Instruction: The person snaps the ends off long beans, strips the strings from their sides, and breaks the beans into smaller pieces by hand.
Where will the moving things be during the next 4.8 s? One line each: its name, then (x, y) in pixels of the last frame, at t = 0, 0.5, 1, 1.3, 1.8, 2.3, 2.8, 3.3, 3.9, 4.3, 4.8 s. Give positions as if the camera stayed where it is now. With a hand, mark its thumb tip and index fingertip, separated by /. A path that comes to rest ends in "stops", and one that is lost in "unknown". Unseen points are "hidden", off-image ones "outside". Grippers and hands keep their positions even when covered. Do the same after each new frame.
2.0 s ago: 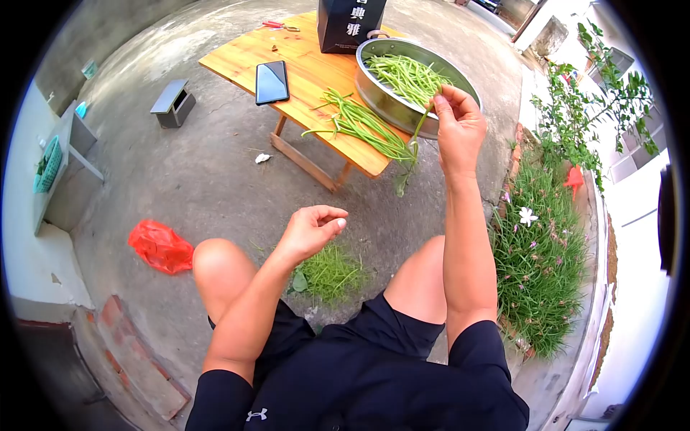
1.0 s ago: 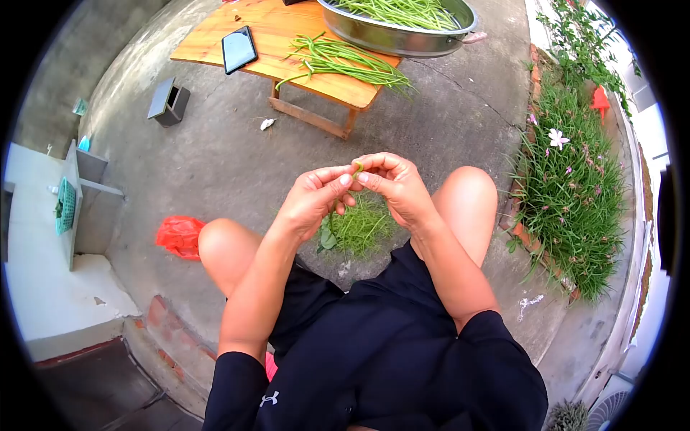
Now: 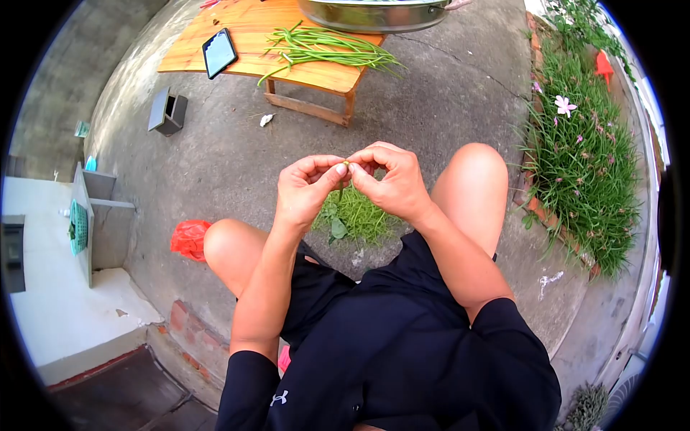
long green bean-like stalk: (344, 181) (348, 185) (348, 163) (344, 164) (343, 159) (345, 157) (338, 157) (323, 154) (301, 154) (286, 157) (267, 159)
left hand: (340, 168)/(342, 161) (343, 167)/(345, 161) (345, 166)/(348, 156) (340, 164)/(344, 159) (333, 159)/(338, 154) (335, 157)/(339, 152) (319, 151)/(325, 148) (291, 143)/(297, 140) (240, 139)/(245, 135) (210, 144)/(213, 140) (191, 150)/(195, 146)
right hand: (354, 169)/(355, 163) (354, 169)/(355, 164) (354, 163)/(356, 158) (350, 167)/(353, 160) (352, 160)/(350, 157) (351, 159)/(349, 158) (350, 165)/(349, 163) (350, 166)/(350, 166) (357, 173)/(358, 175) (365, 179)/(370, 181) (376, 194)/(384, 194)

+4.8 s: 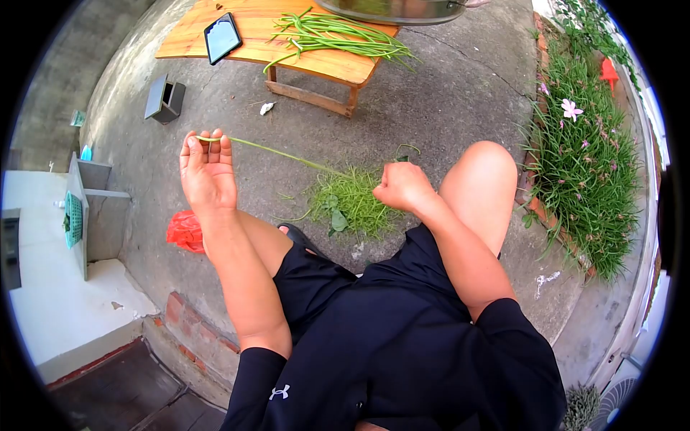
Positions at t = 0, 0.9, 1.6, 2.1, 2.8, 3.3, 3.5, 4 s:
long green bean-like stalk: (272, 151) (202, 140) (346, 152) (359, 164) stops
left hand: (191, 140)/(194, 136) (194, 137)/(188, 134) (343, 162)/(341, 153) (351, 170)/(352, 161) (353, 165)/(353, 154) (352, 164)/(349, 156) (352, 163)/(348, 156) (351, 159)/(349, 149)
right hand: (383, 189)/(390, 189) (385, 196)/(389, 191) (358, 161)/(355, 157) (361, 167)/(362, 167) (362, 161)/(361, 161) (365, 163)/(359, 152) (365, 161)/(361, 154) (366, 155)/(363, 155)

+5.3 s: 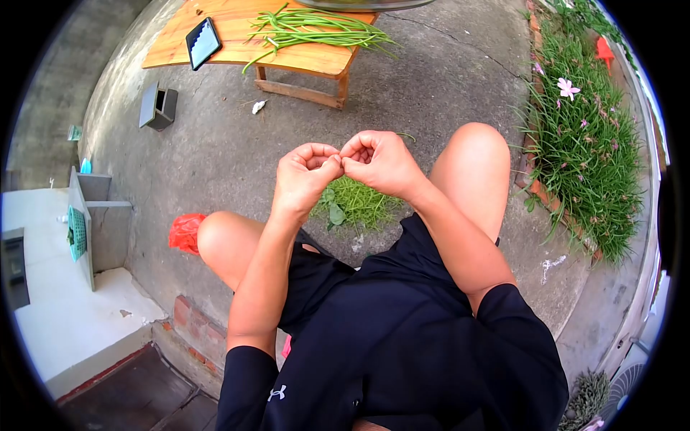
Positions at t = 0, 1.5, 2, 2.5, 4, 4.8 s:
long green bean-like stalk: (341, 159) (340, 160) (340, 158) (340, 153) (338, 149) (317, 148)
left hand: (338, 158)/(337, 154) (335, 161)/(338, 150) (335, 160)/(336, 148) (336, 159)/(335, 145) (328, 148)/(330, 143) (286, 132)/(289, 128)
right hand: (343, 162)/(344, 158) (347, 159)/(345, 157) (345, 163)/(350, 167) (346, 152)/(346, 153) (347, 158)/(348, 157) (346, 174)/(348, 173)

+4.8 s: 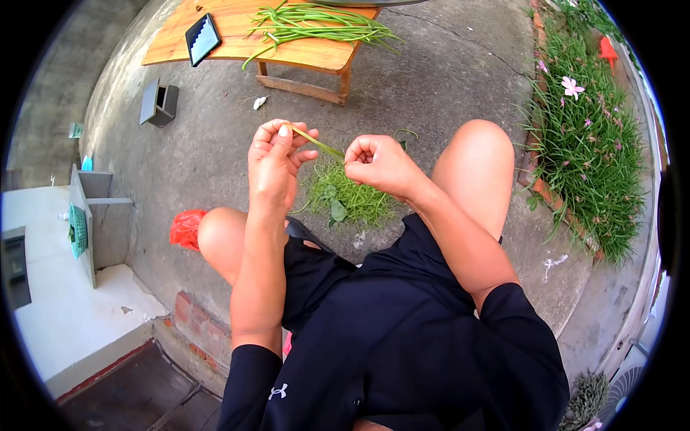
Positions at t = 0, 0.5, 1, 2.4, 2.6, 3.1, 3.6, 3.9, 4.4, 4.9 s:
long green bean-like stalk: (318, 143) (287, 148) (270, 151) (234, 163) (260, 161) (276, 162) (265, 151) (290, 144) (286, 32) outside
left hand: (286, 128)/(289, 123) (246, 126)/(246, 120) (217, 131)/(218, 125) (201, 138)/(199, 121) (233, 133)/(237, 112) (222, 134)/(221, 113) (229, 133)/(226, 114) (280, 133)/(285, 118) (244, 123)/(255, 113) (257, 127)/(263, 120)
right hand: (347, 170)/(350, 169) (352, 190)/(354, 184) (364, 199)/(360, 192) (344, 181)/(344, 177) (304, 183)/(290, 170) (326, 184)/(314, 190) (345, 163)/(339, 162) (324, 160)/(315, 140) (315, 23)/(313, 21) outside

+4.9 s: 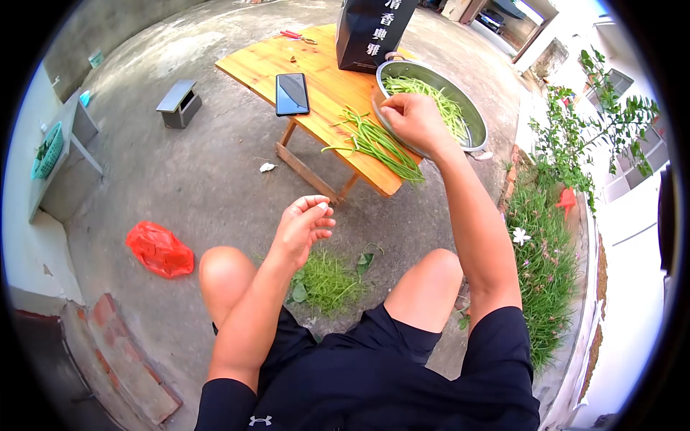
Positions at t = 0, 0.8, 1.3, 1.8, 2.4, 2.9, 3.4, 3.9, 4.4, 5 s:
long green bean-like stalk: hidden hidden (354, 106) (349, 73) (364, 233) (358, 254) (367, 251) (368, 240) (367, 251) (367, 243)
left hand: (324, 205)/(326, 201) (328, 206)/(329, 204) (325, 205)/(327, 202) (309, 194)/(310, 192) (359, 235)/(364, 225) (361, 240)/(364, 232) (361, 240)/(362, 236) (363, 242)/(364, 238) (361, 241)/(363, 234) (363, 243)/(365, 239)
right hand: (385, 111)/(385, 108) (360, 116)/(358, 112) (350, 91)/(355, 97) (402, 47)/(399, 45) (369, 233)/(365, 231) (374, 240)/(371, 237) (373, 239)/(369, 238) (371, 241)/(369, 240) stops

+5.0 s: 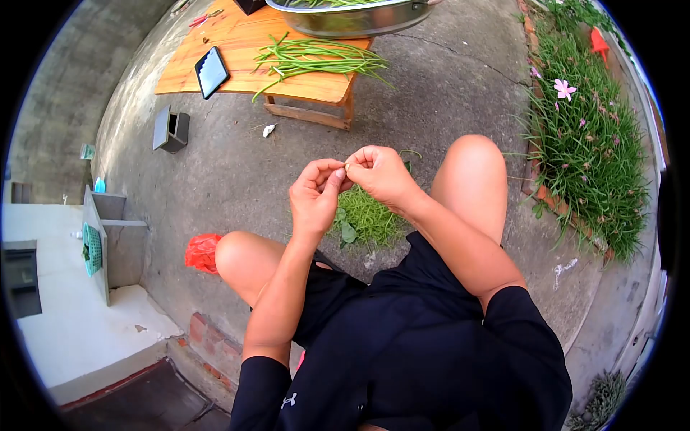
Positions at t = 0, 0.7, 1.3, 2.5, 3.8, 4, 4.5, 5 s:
long green bean-like stalk: (346, 168) (336, 169) (319, 165) (253, 177) (251, 162) (310, 164) (339, 175) (342, 181)
left hand: (341, 171)/(341, 165) (326, 165)/(326, 161) (291, 153)/(294, 147) (194, 172)/(194, 165) (248, 159)/(243, 150) (310, 169)/(307, 158) (336, 180)/(329, 170) (337, 183)/(330, 173)
right hand: (346, 168)/(346, 171) (346, 172)/(348, 172) (345, 174)/(344, 175) (378, 216)/(382, 208) (369, 200)/(361, 197) (354, 185)/(345, 178) (348, 178)/(346, 173) (348, 184)/(350, 181)

